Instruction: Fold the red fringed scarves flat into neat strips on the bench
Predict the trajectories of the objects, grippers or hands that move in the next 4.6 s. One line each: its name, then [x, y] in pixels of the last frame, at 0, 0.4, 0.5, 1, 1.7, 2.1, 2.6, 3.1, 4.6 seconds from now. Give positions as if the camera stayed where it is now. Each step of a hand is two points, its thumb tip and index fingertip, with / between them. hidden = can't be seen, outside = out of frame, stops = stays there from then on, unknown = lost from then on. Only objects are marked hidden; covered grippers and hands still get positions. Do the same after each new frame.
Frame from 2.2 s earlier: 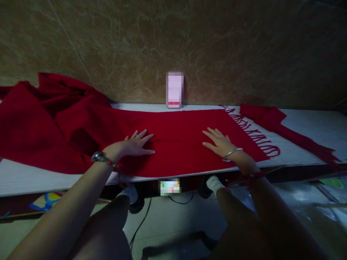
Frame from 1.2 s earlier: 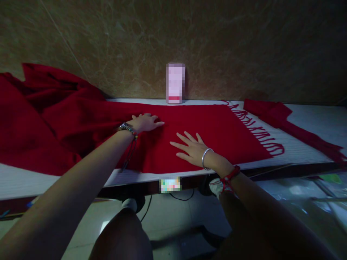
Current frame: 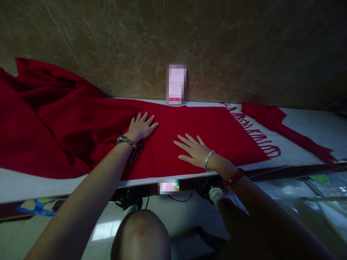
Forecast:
right hand: [177, 156]/[172, 141] [166, 131]/[165, 120] [166, 131]/[163, 123] [223, 120]/[222, 118] [169, 125]/[166, 118] stops

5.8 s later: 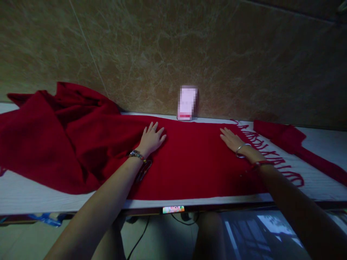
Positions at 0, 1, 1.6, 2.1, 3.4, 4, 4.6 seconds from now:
left hand: [165, 134]/[163, 128] [160, 133]/[155, 127] [159, 133]/[155, 127] [158, 133]/[155, 127] [171, 143]/[169, 135] [148, 162]/[151, 151] [145, 165]/[149, 152]
right hand: [218, 135]/[217, 129] [214, 127]/[214, 123] [200, 133]/[198, 127] [230, 126]/[228, 124] [193, 160]/[189, 147] [192, 166]/[186, 154] [156, 177]/[162, 155]

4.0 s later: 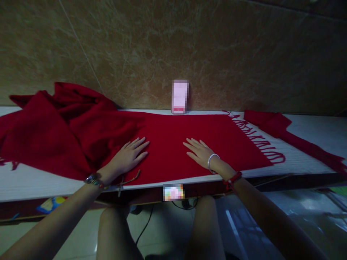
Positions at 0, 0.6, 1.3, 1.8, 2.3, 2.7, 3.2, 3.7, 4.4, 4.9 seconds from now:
left hand: [146, 152]/[149, 143] [144, 154]/[147, 144] [145, 154]/[148, 145] [170, 149]/[170, 139] [169, 151]/[171, 142] [171, 133]/[167, 127] [169, 131]/[166, 124] [162, 129]/[160, 124] stops
right hand: [186, 153]/[181, 144] [154, 163]/[159, 145] [244, 144]/[241, 139] [223, 150]/[219, 141] [244, 148]/[242, 140] [181, 136]/[180, 126] [199, 131]/[198, 125] [170, 134]/[167, 125] [215, 127]/[216, 124] [180, 131]/[179, 125]

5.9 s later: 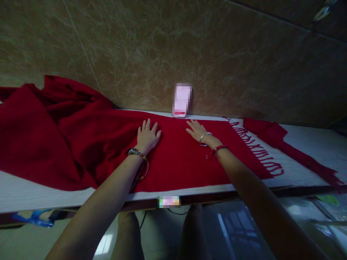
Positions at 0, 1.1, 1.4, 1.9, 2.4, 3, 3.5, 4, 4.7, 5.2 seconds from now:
left hand: [160, 132]/[156, 124] [157, 134]/[152, 127] [157, 134]/[152, 127] [163, 135]/[161, 127] [164, 136]/[162, 129] [162, 136]/[161, 130] [169, 150]/[170, 141] [162, 168]/[165, 153] [168, 140]/[168, 131] [166, 134]/[164, 128]

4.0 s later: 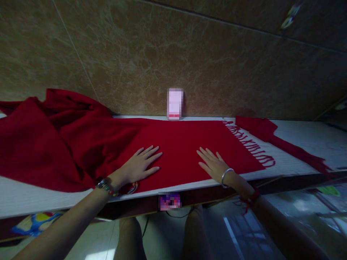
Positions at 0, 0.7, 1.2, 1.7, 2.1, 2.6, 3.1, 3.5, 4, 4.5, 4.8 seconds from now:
red fringed scarf: [172, 152] [172, 152] [172, 152] [172, 152] [172, 152] [172, 152] [173, 153] [173, 152] [174, 154] [176, 164] [176, 164]
left hand: [159, 167]/[161, 154] [164, 141]/[163, 133] [162, 136]/[160, 130] [162, 136]/[159, 130] [161, 136]/[159, 130] [147, 121]/[147, 118] [145, 120]/[146, 117] [142, 116]/[143, 119] [136, 128]/[137, 129] [131, 172]/[131, 169] [133, 174]/[130, 169]
right hand: [199, 163]/[195, 152] [210, 140]/[208, 132] [181, 137]/[181, 131] [183, 138]/[182, 132] [186, 133]/[184, 130] [195, 123]/[190, 120] [193, 125]/[192, 123] [207, 125]/[204, 125] [234, 128]/[231, 129] [237, 161]/[232, 161] [239, 162]/[237, 160]

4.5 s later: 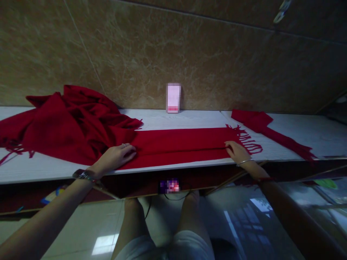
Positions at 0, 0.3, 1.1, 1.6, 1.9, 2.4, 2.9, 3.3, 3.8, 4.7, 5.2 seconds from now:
left hand: [135, 153]/[135, 152] [137, 154]/[134, 152] [127, 155]/[130, 158] [130, 156]/[133, 155] [129, 156]/[132, 156] [129, 154]/[131, 154] [128, 161]/[135, 158] [136, 159]/[142, 158] [144, 158]/[149, 159] [164, 145]/[164, 138] [162, 138]/[161, 131]
right hand: [227, 148]/[224, 148] [229, 149]/[227, 147] [246, 146]/[243, 146] [255, 146]/[253, 149] [258, 147]/[254, 147] [242, 146]/[236, 147] [244, 150]/[237, 152] [230, 152]/[223, 153] [214, 152]/[208, 153] [200, 145]/[196, 140] [185, 140]/[184, 133]

